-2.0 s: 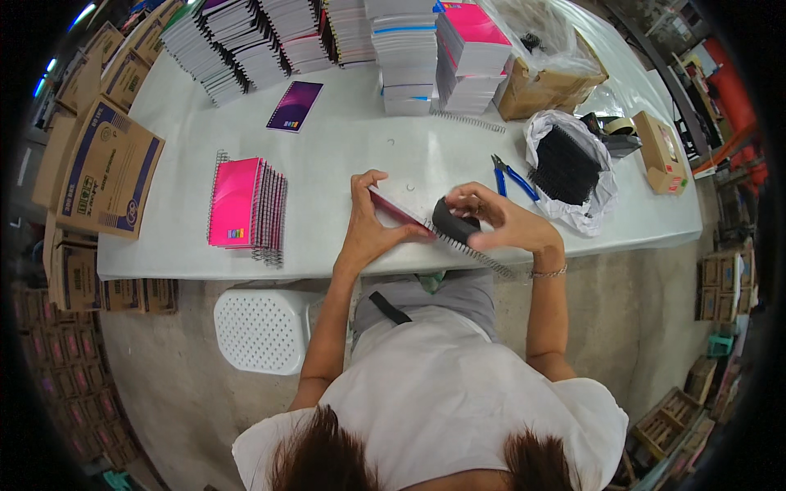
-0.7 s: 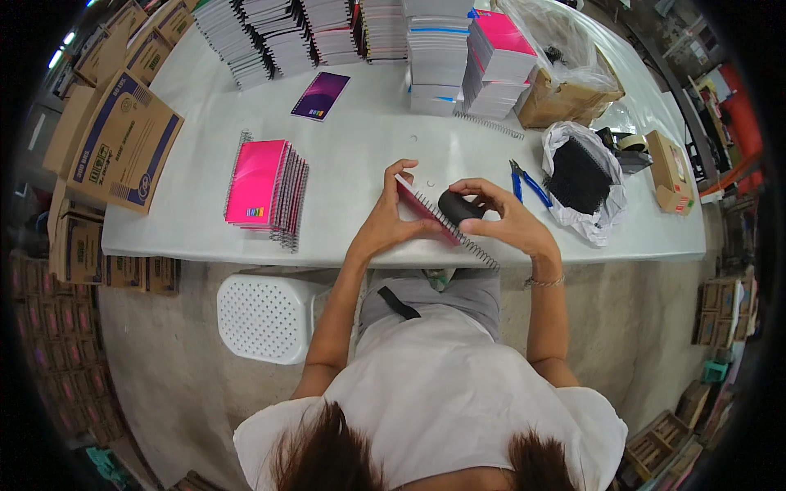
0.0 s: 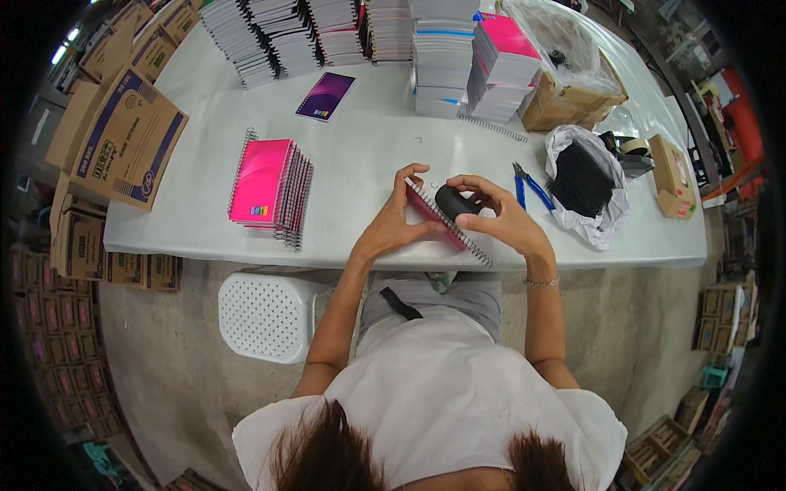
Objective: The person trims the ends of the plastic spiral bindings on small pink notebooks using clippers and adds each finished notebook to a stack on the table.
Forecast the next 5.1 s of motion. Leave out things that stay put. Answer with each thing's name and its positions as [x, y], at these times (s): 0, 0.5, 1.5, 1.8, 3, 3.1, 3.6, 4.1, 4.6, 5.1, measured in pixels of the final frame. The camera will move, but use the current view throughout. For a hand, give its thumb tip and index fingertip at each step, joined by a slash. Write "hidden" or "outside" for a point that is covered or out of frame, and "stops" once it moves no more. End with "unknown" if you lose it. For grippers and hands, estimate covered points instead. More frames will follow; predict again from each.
pink spiral notebook: [435, 216] [437, 217] [445, 209] [450, 207] [248, 148] [240, 141] [258, 184] [263, 193] [269, 173] [269, 173]
black rubber pad: [456, 204] [441, 196] [448, 173] [448, 173] [448, 173] [448, 173] [448, 173] [448, 173] [448, 173] [474, 156]
blue-handled clippers: [528, 185] [528, 185] [492, 214] [440, 244] [513, 187] [512, 184] [513, 186] stops
left hand: [445, 235]/[422, 169] [447, 231]/[423, 168] [412, 194]/[407, 189] [417, 213]/[415, 201] [201, 158]/[197, 148] [192, 144]/[197, 129] [278, 131]/[296, 137] [285, 142]/[302, 141] [376, 171]/[393, 148] [466, 175]/[464, 144]
right hand: [462, 227]/[449, 187] [450, 209]/[437, 176] [482, 232]/[502, 198] [428, 264]/[441, 226] [510, 195]/[515, 171] [509, 194]/[514, 171] [509, 194]/[514, 171] [522, 162]/[527, 144] [514, 62]/[509, 45] [517, 57]/[513, 45]

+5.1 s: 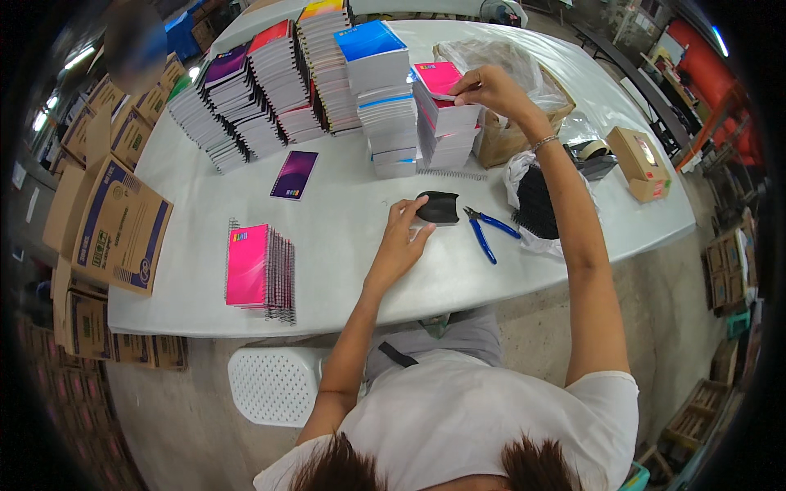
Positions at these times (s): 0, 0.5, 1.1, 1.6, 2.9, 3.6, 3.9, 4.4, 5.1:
pink spiral notebook: [441, 80] [491, 95] [470, 294] [428, 251] [429, 257] [424, 254] stops
black spiral coil: hidden hidden hidden hidden [559, 228] [487, 249] [487, 253] [500, 255] [494, 250]
left hand: [432, 228]/[426, 198] [392, 181]/[416, 167] [453, 268]/[467, 253] [401, 257]/[421, 237] [462, 260]/[437, 250] [457, 260]/[445, 246] [458, 258]/[448, 244] [454, 254]/[455, 235] [442, 248]/[445, 225]
right hand: [459, 102]/[453, 90] [524, 100]/[517, 83] [502, 260]/[496, 253] [536, 220]/[545, 206] [551, 223]/[559, 210] [474, 254]/[474, 242] [474, 257]/[473, 246] [471, 251]/[472, 243] [463, 246]/[465, 241]

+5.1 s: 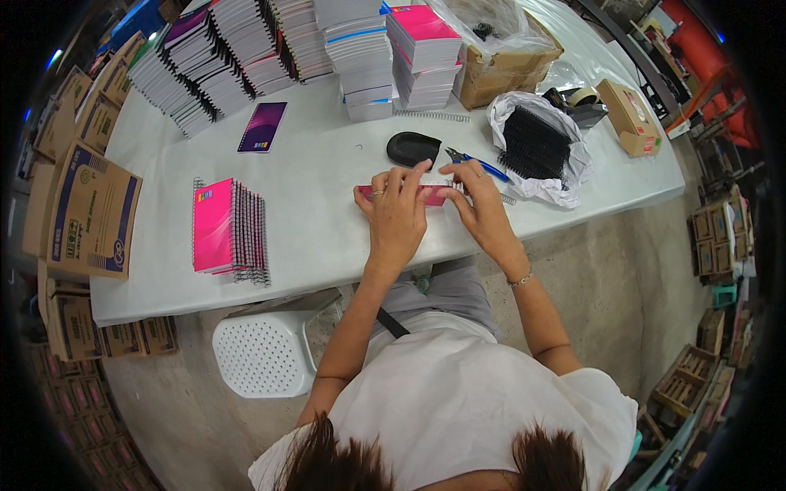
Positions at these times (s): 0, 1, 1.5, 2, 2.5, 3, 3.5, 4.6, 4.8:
pink spiral notebook: [403, 194] [401, 193] [373, 209] [375, 207] [372, 207] [373, 206] [374, 207] [383, 211] [387, 212]
black rubber pad: [413, 150] [416, 150] [406, 156] [432, 203] [416, 203] [417, 200] [408, 201] [417, 203] [412, 195]
black spiral coil: [481, 191] [466, 195] [448, 225] [451, 229] [438, 235] [430, 224] [435, 223] [440, 226] [440, 218]
left hand: [424, 192]/[426, 166] [408, 195]/[372, 173] [397, 219]/[345, 169] [401, 224]/[344, 168] [400, 222]/[340, 163] [397, 223]/[339, 163] [398, 225]/[342, 165] [384, 212]/[354, 185] [384, 213]/[355, 187]
right hand: [447, 188]/[449, 182] [440, 162]/[425, 148] [414, 190]/[418, 162] [458, 203]/[413, 181] [441, 215]/[406, 189] [427, 199]/[396, 188] [415, 211]/[393, 184] [420, 207]/[397, 191] [409, 212]/[397, 189]

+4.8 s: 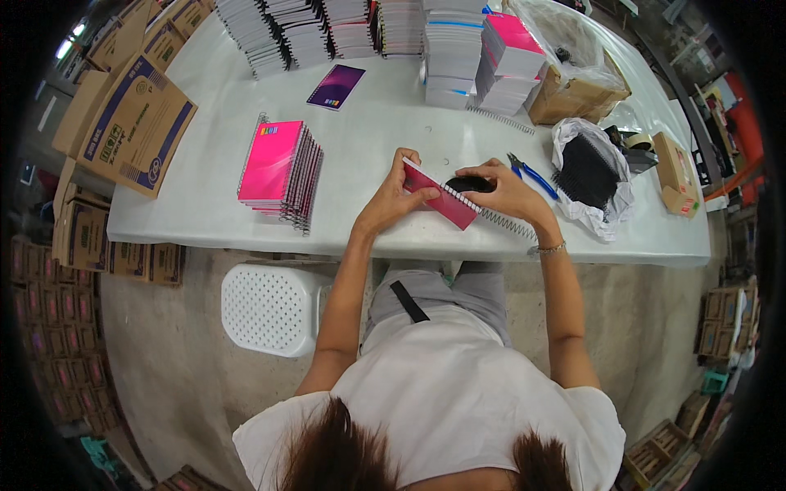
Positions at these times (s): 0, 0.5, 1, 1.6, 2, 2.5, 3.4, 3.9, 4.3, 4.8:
pink spiral notebook: [441, 195] [438, 197] [434, 195] [433, 199] [438, 199] [445, 183] [446, 184] [318, 125] [266, 154] [271, 161]
black rubber pad: [470, 185] [466, 188] [451, 175] [441, 175] [448, 156] [456, 144] stops
blue-handled clippers: [527, 173] [527, 173] [527, 173] [527, 173] [527, 173] [524, 184] [430, 233] [500, 176] [518, 182] [518, 182]
black spiral coil: [489, 215] [479, 217] [463, 212] [452, 208] [451, 202] [454, 169] [447, 171] [291, 100] [239, 148] [247, 152]
left hand: [439, 196]/[416, 164] [438, 199]/[420, 167] [433, 200]/[420, 169] [435, 201]/[423, 147] [437, 198]/[421, 145] [418, 171]/[417, 166] [411, 197]/[418, 178] [280, 138]/[266, 125] [238, 167]/[233, 173] [251, 170]/[223, 169]
right hand: [464, 200]/[455, 177] [465, 201]/[450, 176] [451, 190]/[443, 162] [440, 198]/[428, 166] [441, 170]/[451, 136] [519, 193]/[532, 165] [423, 233]/[424, 208] [498, 184]/[500, 167] [537, 158]/[538, 146] [548, 146]/[547, 138]

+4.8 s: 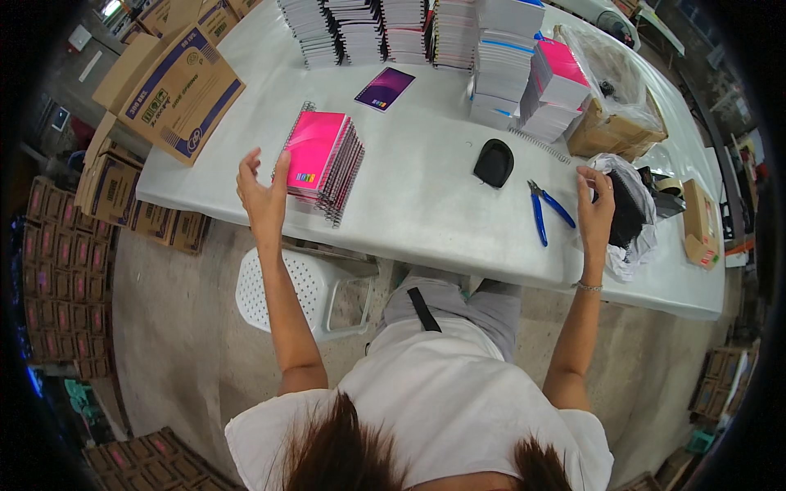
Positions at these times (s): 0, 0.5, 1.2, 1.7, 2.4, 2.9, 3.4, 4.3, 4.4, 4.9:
pink notebook: [561, 61] [561, 61] [561, 61] [556, 55] [577, 51] [512, 233] [465, 204] stops
black spiral coil: hidden hidden hidden hidden hidden hidden hidden [580, 229] [555, 244] [529, 223]
left hand: [292, 155]/[264, 150] [354, 159]/[315, 95] [361, 145]/[317, 82] [436, 167]/[406, 86] [461, 193]/[440, 128] [491, 196]/[531, 222] [465, 207]/[471, 195] [498, 225]/[479, 207] stops
right hand: [582, 177]/[582, 168] [587, 169]/[586, 162] [577, 87]/[575, 69] [568, 82]/[565, 70] [602, 69]/[603, 45] [551, 189]/[544, 185] [619, 244]/[627, 240] [592, 213]/[588, 201] [547, 216]/[545, 207] [513, 223]/[518, 212]

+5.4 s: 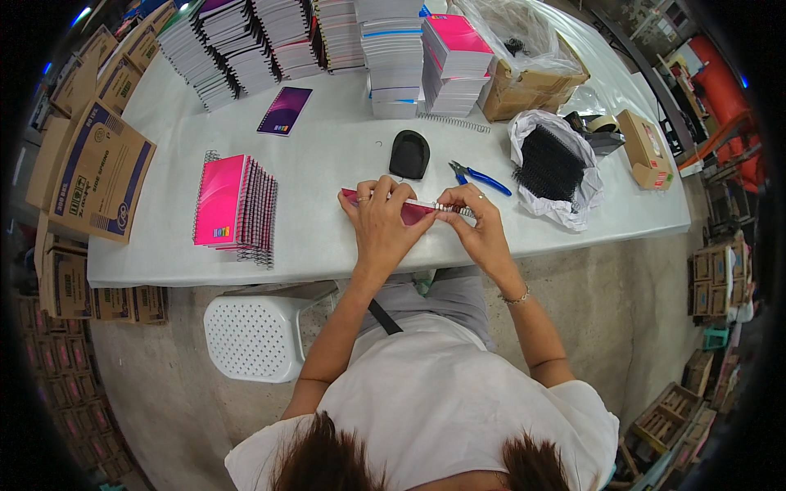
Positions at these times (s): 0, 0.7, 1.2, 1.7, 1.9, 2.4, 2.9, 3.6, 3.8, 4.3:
black spiral coil: [462, 211] [469, 213] [473, 201] [468, 198] [470, 199] [473, 200] [477, 199] hidden hidden hidden
left hand: [432, 217]/[410, 203] [427, 215]/[408, 197] [418, 206]/[405, 197] [418, 207]/[405, 197] [418, 207]/[407, 198] [418, 207]/[409, 199] [414, 209]/[407, 200] [406, 203]/[391, 197] [405, 202]/[387, 193] [392, 202]/[370, 189]
right hand: [440, 215]/[443, 203] [439, 211]/[439, 199] [436, 204]/[433, 194] [433, 203]/[428, 193] [435, 203]/[431, 194] [434, 204]/[434, 196] [429, 211]/[432, 195] [411, 207]/[413, 199] [408, 209]/[411, 199] [404, 211]/[406, 201]

